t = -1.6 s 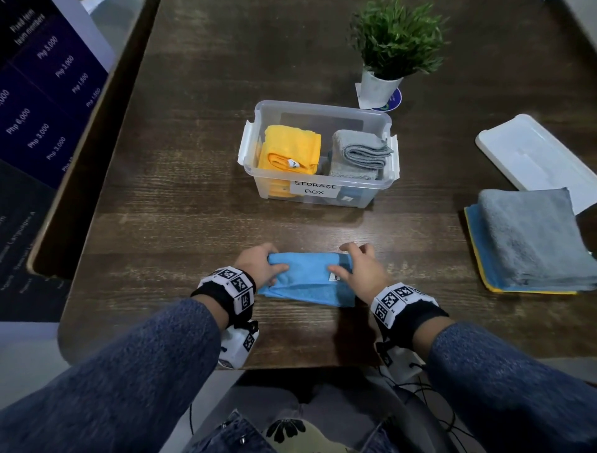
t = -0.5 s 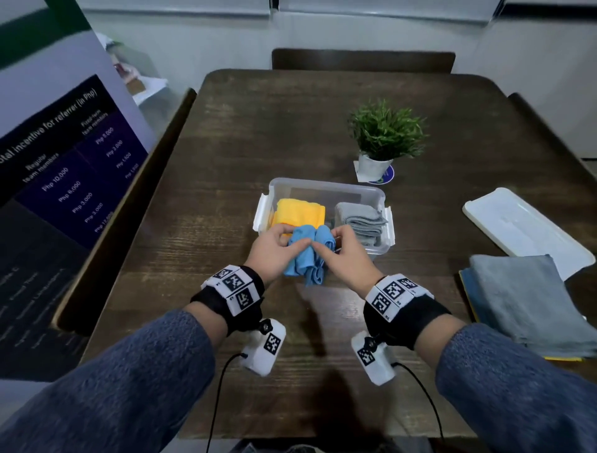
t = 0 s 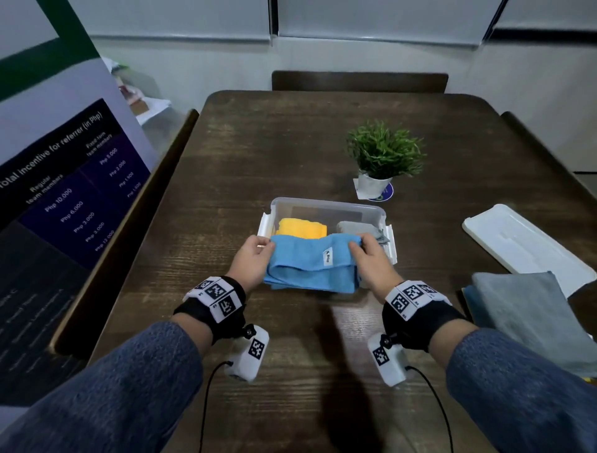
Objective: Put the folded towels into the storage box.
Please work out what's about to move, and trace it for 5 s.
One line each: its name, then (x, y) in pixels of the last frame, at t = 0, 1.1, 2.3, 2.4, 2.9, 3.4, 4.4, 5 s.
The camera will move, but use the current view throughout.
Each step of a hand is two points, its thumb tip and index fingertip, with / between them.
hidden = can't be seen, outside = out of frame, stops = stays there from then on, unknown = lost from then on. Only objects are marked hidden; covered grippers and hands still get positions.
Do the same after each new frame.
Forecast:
blue towel: (312, 263) (307, 330) (307, 326) (306, 326) (309, 326) (310, 327) (311, 324) (313, 309)
left hand: (273, 242)/(273, 244) (283, 307)/(281, 313) (276, 313)/(264, 306) (281, 320)/(261, 311) (285, 344)/(267, 325) (288, 355)/(275, 337) (283, 362)/(281, 334) (282, 296)/(277, 301)
right hand: (350, 241)/(347, 244) (333, 329)/(335, 323) (346, 308)/(346, 315) (343, 311)/(347, 314) (332, 351)/(336, 343) (336, 378)/(348, 337) (346, 351)/(340, 339) (340, 301)/(340, 304)

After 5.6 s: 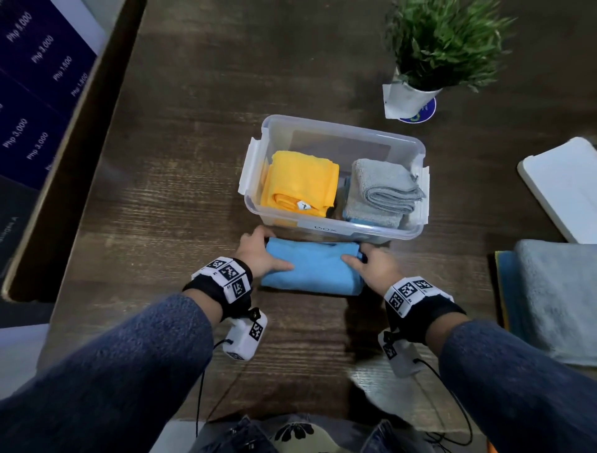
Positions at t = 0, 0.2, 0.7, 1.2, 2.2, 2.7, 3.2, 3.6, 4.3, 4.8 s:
blue towel: (313, 266) (312, 270) (311, 271) (313, 267) (333, 309) (366, 282) (356, 171) (347, 198) (353, 178) (319, 169)
left hand: (292, 265)/(273, 237) (291, 261)/(277, 252) (293, 259)/(273, 239) (297, 262)/(290, 258) (307, 298)/(327, 269) (347, 269)/(366, 237) (319, 124)/(284, 102) (354, 143)/(361, 135) (361, 189)/(329, 151) (304, 123)/(297, 136)
right hand: (344, 254)/(352, 251) (344, 257)/(349, 253) (342, 256)/(346, 254) (342, 255)/(354, 251) (336, 328)/(328, 297) (373, 296)/(365, 269) (355, 181)/(356, 161) (346, 216)/(333, 169) (355, 185)/(355, 140) (329, 159)/(336, 150)

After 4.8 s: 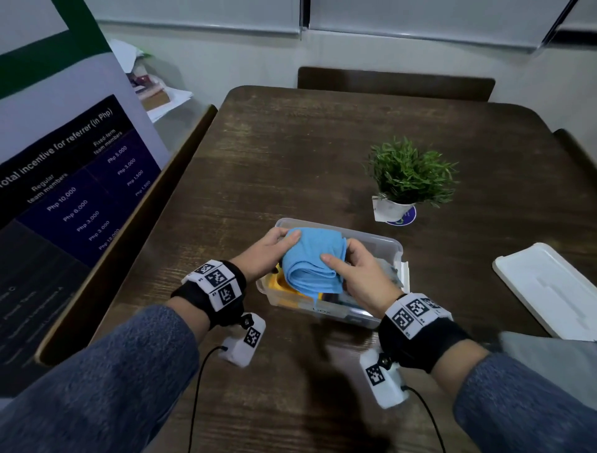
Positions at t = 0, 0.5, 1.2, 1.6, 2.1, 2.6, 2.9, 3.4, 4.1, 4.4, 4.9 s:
blue towel: (313, 261) (302, 263) (290, 267) (292, 271) (294, 262) (301, 262) (295, 266) (290, 266) (295, 261) stops
left hand: (303, 229)/(299, 236) (294, 273)/(296, 239) (289, 272)/(290, 243) (294, 276)/(296, 252) (293, 260)/(295, 236) (297, 255)/(302, 234) (292, 267)/(293, 238) (287, 272)/(286, 245) (295, 251)/(298, 233) (294, 245)/(298, 229) (296, 253)/(285, 233)
right hand: (319, 254)/(327, 247) (307, 261)/(322, 254) (293, 278)/(304, 244) (296, 281)/(307, 251) (295, 273)/(309, 237) (301, 268)/(312, 238) (302, 267)/(301, 245) (298, 276)/(296, 251) (306, 258)/(312, 236) (316, 250)/(323, 234) (309, 260)/(308, 246)

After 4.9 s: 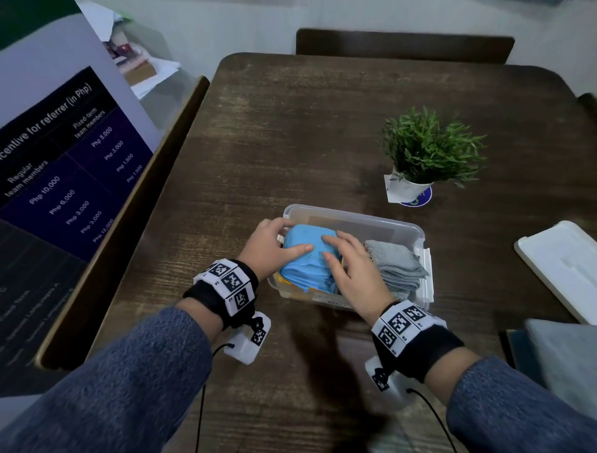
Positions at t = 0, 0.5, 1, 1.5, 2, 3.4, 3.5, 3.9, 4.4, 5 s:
blue towel: (310, 257) (310, 256) (309, 261) (308, 255) (318, 258) (373, 248) (373, 248) (344, 219) (373, 245) (409, 216)
left hand: (310, 245)/(296, 222) (301, 228)/(287, 232) (304, 245)/(303, 231) (305, 245)/(302, 218) (315, 241)/(311, 217) (370, 236)/(360, 220) (370, 237)/(361, 222) (338, 209)/(326, 189) (373, 240)/(373, 215) (387, 248)/(387, 279)
right hand: (325, 253)/(323, 236) (320, 257)/(318, 240) (315, 267)/(321, 234) (313, 256)/(326, 222) (324, 251)/(337, 223) (384, 241)/(402, 211) (394, 240)/(406, 212) (374, 262)/(368, 251) (379, 252)/(383, 230) (419, 223)/(429, 214)

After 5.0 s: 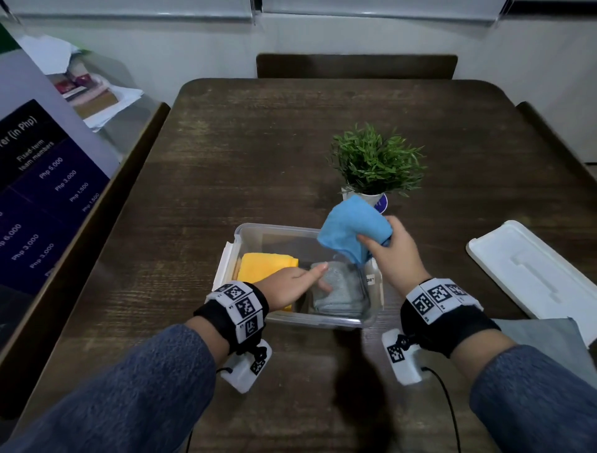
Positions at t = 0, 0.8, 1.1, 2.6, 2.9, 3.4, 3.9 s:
blue towel: (354, 228) (338, 252) (338, 254) (330, 256) stops
gray towel: (546, 342) (546, 342) (546, 342) (546, 342) (546, 342) (546, 342) (527, 377)
left hand: (327, 261)/(334, 291) (322, 224)/(326, 260) (330, 231)/(334, 237) (334, 300)/(323, 256) (351, 264)/(333, 227) (480, 354)/(451, 313) (537, 380)/(489, 338)
right hand: (359, 234)/(369, 224) (348, 270)/(340, 241) (341, 256)/(345, 239) (337, 261)/(339, 268) (361, 243)/(357, 240) (504, 339)/(543, 312) (528, 386)/(575, 352)

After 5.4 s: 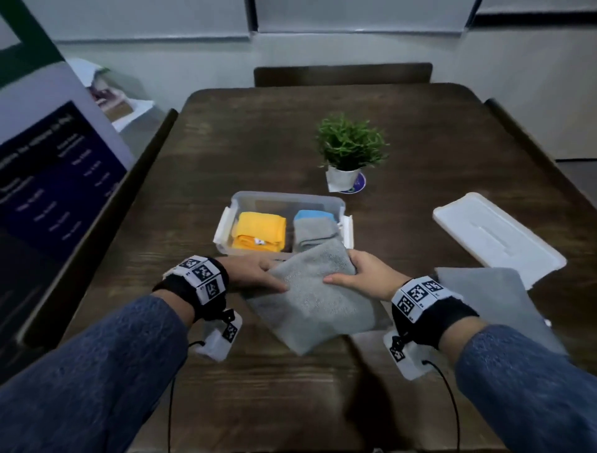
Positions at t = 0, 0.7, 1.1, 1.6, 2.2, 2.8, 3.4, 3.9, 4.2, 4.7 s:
gray towel: (314, 297) (284, 327) (284, 341) (286, 342) (281, 329) (272, 223) (266, 228) (261, 206) (262, 196) (256, 200)
left hand: (292, 293)/(291, 285) (264, 309)/(263, 297) (262, 363)/(261, 351) (277, 337)/(269, 320) (269, 320)/(266, 312) (262, 203)/(260, 211) (249, 232)/(255, 215) (261, 214)/(263, 176) (265, 212)/(262, 170) (267, 210)/(252, 175)
right hand: (322, 280)/(324, 265) (312, 314)/(320, 303) (321, 350)/(317, 335) (309, 349)/(314, 324) (309, 329)/(311, 312) (286, 214)/(292, 196) (298, 201)/(297, 184) (268, 206)/(289, 170) (262, 215)/(272, 172) (256, 202)/(284, 164)

